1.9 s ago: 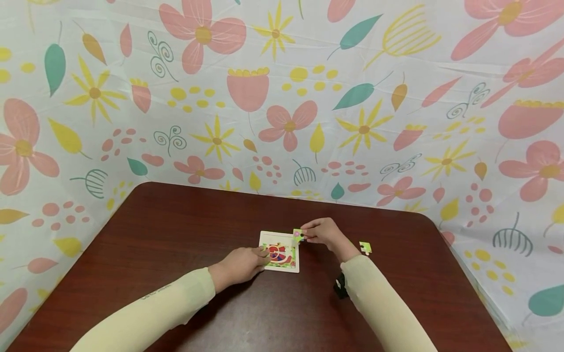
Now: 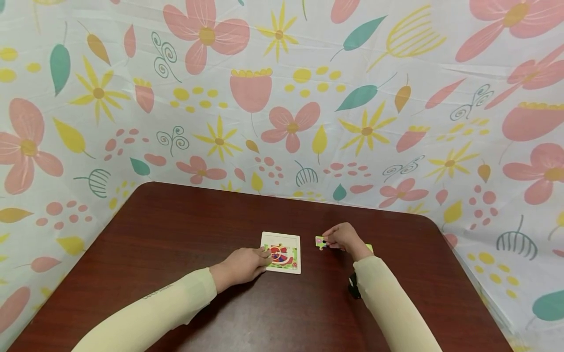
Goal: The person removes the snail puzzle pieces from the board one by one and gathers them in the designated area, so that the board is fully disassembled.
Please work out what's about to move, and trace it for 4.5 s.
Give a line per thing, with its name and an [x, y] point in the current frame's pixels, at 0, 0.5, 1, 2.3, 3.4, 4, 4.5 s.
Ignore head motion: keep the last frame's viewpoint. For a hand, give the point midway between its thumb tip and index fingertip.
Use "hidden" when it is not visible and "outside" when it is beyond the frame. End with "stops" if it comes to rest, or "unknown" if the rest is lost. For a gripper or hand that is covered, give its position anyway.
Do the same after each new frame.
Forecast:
right hand: [332, 238] [333, 238] [334, 239] [333, 237] [303, 240] stops

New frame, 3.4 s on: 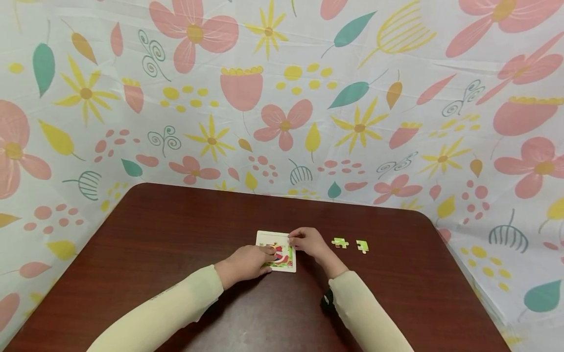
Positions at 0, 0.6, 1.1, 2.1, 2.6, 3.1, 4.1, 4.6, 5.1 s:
green, white and red edge puzzle piece: [287, 252] [287, 252] [287, 252] [287, 252] [287, 251] [291, 250] [332, 255] [353, 262] [366, 264]
right hand: [298, 239] [297, 242] [296, 242] [298, 246] [298, 245] [304, 243] [345, 251] [365, 257] [378, 258]

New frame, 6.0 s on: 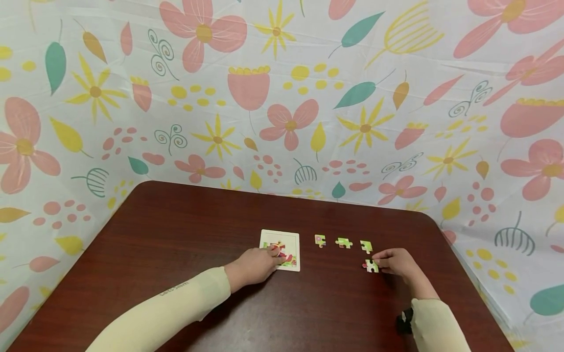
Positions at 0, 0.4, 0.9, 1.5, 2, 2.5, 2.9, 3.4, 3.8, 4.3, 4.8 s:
right hand: [384, 260] [384, 260] [383, 261] [383, 261] [383, 258] [376, 242] [360, 237] [334, 234] [311, 236] [299, 242] [295, 243]

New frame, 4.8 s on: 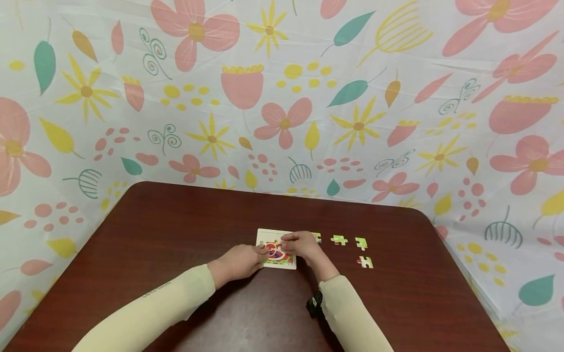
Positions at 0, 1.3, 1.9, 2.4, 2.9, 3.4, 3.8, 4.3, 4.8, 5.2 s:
red and purple center puzzle piece: [276, 249] [277, 249] [276, 249] [277, 249] [286, 246] [309, 250] [321, 255] [334, 258] [341, 259] [343, 258]
right hand: [291, 241] [288, 243] [288, 243] [289, 243] [301, 243] [322, 247] [333, 252] [347, 254] [354, 255] [356, 253]

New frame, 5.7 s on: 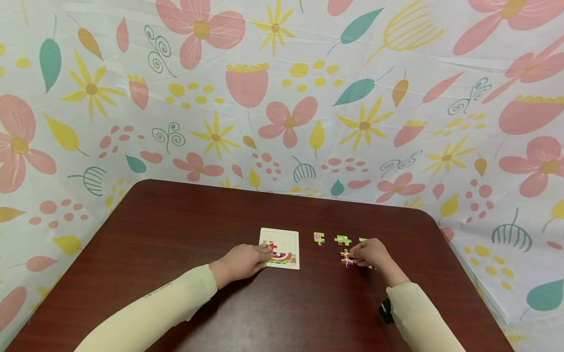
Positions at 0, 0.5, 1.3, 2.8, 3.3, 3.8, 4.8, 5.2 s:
right hand: [360, 254] [360, 256] [360, 255] [289, 239] [287, 241] [284, 242] stops

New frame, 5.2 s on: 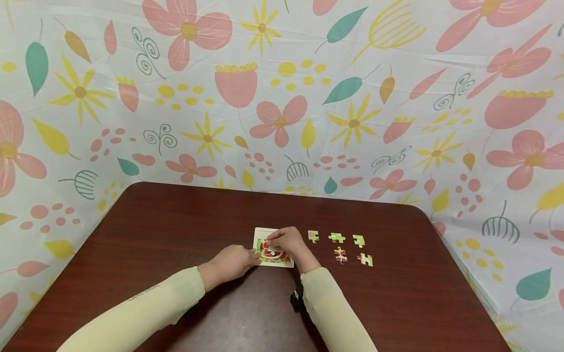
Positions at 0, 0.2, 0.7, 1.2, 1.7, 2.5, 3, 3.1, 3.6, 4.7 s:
green and red edge puzzle piece: [264, 244] [265, 244] [265, 243] [267, 240] [280, 241] [302, 244] [312, 248] [314, 249] stops
right hand: [276, 241] [275, 241] [276, 240] [280, 237] [292, 238] [315, 242] [324, 245] [326, 247] stops

